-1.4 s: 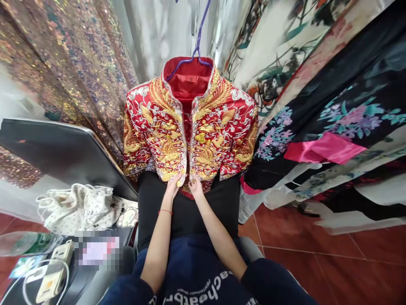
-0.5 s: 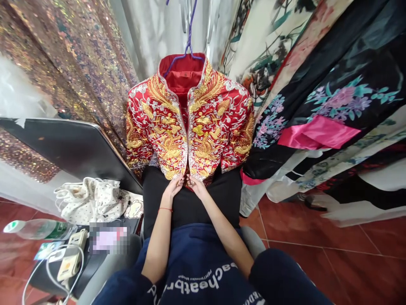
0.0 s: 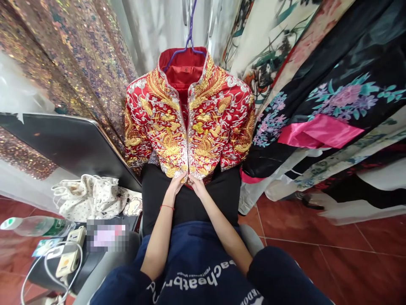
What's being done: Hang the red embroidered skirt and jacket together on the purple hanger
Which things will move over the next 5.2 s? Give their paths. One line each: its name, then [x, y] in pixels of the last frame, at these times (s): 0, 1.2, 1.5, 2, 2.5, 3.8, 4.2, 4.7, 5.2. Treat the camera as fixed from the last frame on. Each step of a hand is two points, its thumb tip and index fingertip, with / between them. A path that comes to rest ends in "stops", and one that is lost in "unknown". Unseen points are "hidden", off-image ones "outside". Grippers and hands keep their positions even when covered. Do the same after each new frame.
red and gold embroidered jacket: [188, 121] [190, 122] [189, 124] [189, 124] [189, 123] [187, 130] [184, 127] [184, 122] [181, 117]
right hand: [189, 176]/[190, 171] [191, 173]/[193, 173] [189, 174]/[191, 175] [184, 174]/[184, 179] [188, 176]/[189, 179] [184, 136]/[182, 142] [179, 137]/[178, 142] [175, 93]/[172, 103] [193, 91]/[197, 103]

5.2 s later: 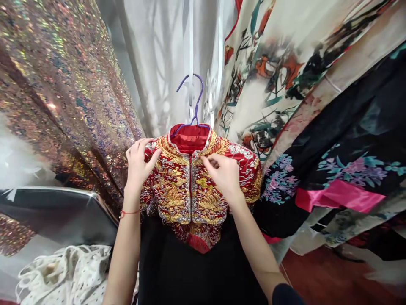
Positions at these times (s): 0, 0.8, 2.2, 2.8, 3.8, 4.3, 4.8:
red and gold embroidered jacket: [192, 180] [191, 177] [190, 175] [195, 189] [198, 187] [194, 178] [204, 185]
left hand: [159, 151]/[153, 141] [153, 140]/[150, 150] [164, 151]/[157, 148] [188, 164]/[188, 166] [196, 165]/[195, 166] [185, 201]/[183, 204] [170, 203]/[168, 217]
right hand: [203, 156]/[207, 165] [230, 143]/[239, 153] [226, 145]/[231, 141] [192, 166]/[195, 175] [197, 194]/[197, 203] [192, 219]/[194, 218] [195, 226]/[199, 225]

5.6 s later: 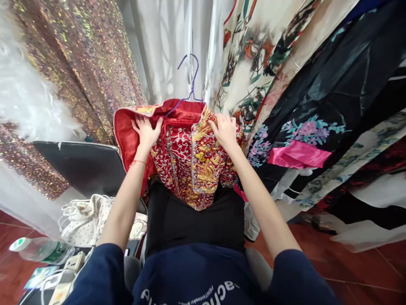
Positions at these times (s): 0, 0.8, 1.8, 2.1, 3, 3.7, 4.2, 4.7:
red and gold embroidered jacket: [206, 152] [239, 171] [210, 200] [206, 209] [190, 216] [193, 224] [189, 223] [183, 220]
red embroidered skirt: [178, 161] [189, 161] [191, 149] stops
left hand: [161, 119]/[153, 118] [155, 128]/[146, 124] [200, 186]/[199, 174] [193, 188]/[194, 187] [162, 193]/[159, 193] [166, 205]/[160, 197] [164, 201]/[160, 194] [154, 191]/[149, 184]
right hand: [209, 120]/[213, 119] [268, 140]/[267, 147] [204, 191]/[198, 180] [228, 184]/[223, 173] [223, 217]/[227, 210] [223, 207]/[221, 202] [208, 243]/[207, 223] [192, 222]/[203, 220]

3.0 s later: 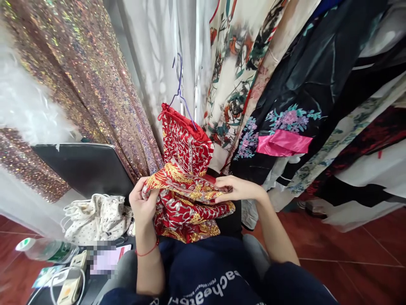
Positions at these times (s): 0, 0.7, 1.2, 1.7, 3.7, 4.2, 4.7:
red and gold embroidered jacket: [186, 203] [189, 210] [186, 210] [180, 208] [163, 179] [169, 154] [24, 147]
left hand: [159, 184]/[156, 184] [163, 194]/[157, 188] [161, 191]/[157, 185] [151, 183]/[146, 177] unknown
right hand: [216, 203]/[221, 198] [216, 193]/[214, 190] [204, 227]/[203, 211] [189, 210]/[199, 208] [179, 124]/[171, 106] [152, 109]/[153, 102] [63, 148]/[34, 141]

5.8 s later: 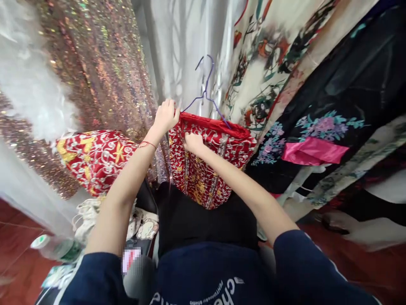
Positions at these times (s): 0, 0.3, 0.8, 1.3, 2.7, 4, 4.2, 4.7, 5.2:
red embroidered skirt: [208, 159] [214, 158] [220, 160] [216, 159] [221, 162] [219, 159] [221, 158] [222, 159] [218, 163]
left hand: [176, 112]/[176, 108] [183, 117]/[181, 123] [185, 126]/[181, 134] [186, 128]/[181, 133] [189, 138]/[187, 132] [185, 136]/[186, 132] [184, 135]/[187, 132] [185, 142]/[188, 133] [172, 145]/[184, 129]
right hand: [186, 144]/[187, 139] [189, 144]/[192, 141] [189, 150]/[189, 158] [195, 186]/[198, 184] [190, 137]/[193, 143] [188, 150]/[191, 151] [188, 134]/[190, 139] [189, 142]/[191, 151] [271, 116]/[266, 133]

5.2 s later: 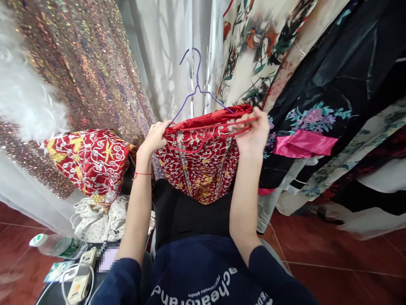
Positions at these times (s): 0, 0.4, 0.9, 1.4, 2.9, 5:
red embroidered skirt: [203, 157] [206, 154] [207, 153] [206, 153] [209, 169] outside
left hand: [164, 140]/[175, 124] [181, 129]/[175, 129] [178, 125]/[176, 129] [175, 124]/[175, 128] [197, 172]/[189, 169] outside
right hand: [259, 106]/[255, 125] [183, 141]/[184, 141] [180, 135]/[180, 137] [179, 169]/[177, 168] [232, 128]/[234, 137] [72, 150]/[66, 136]

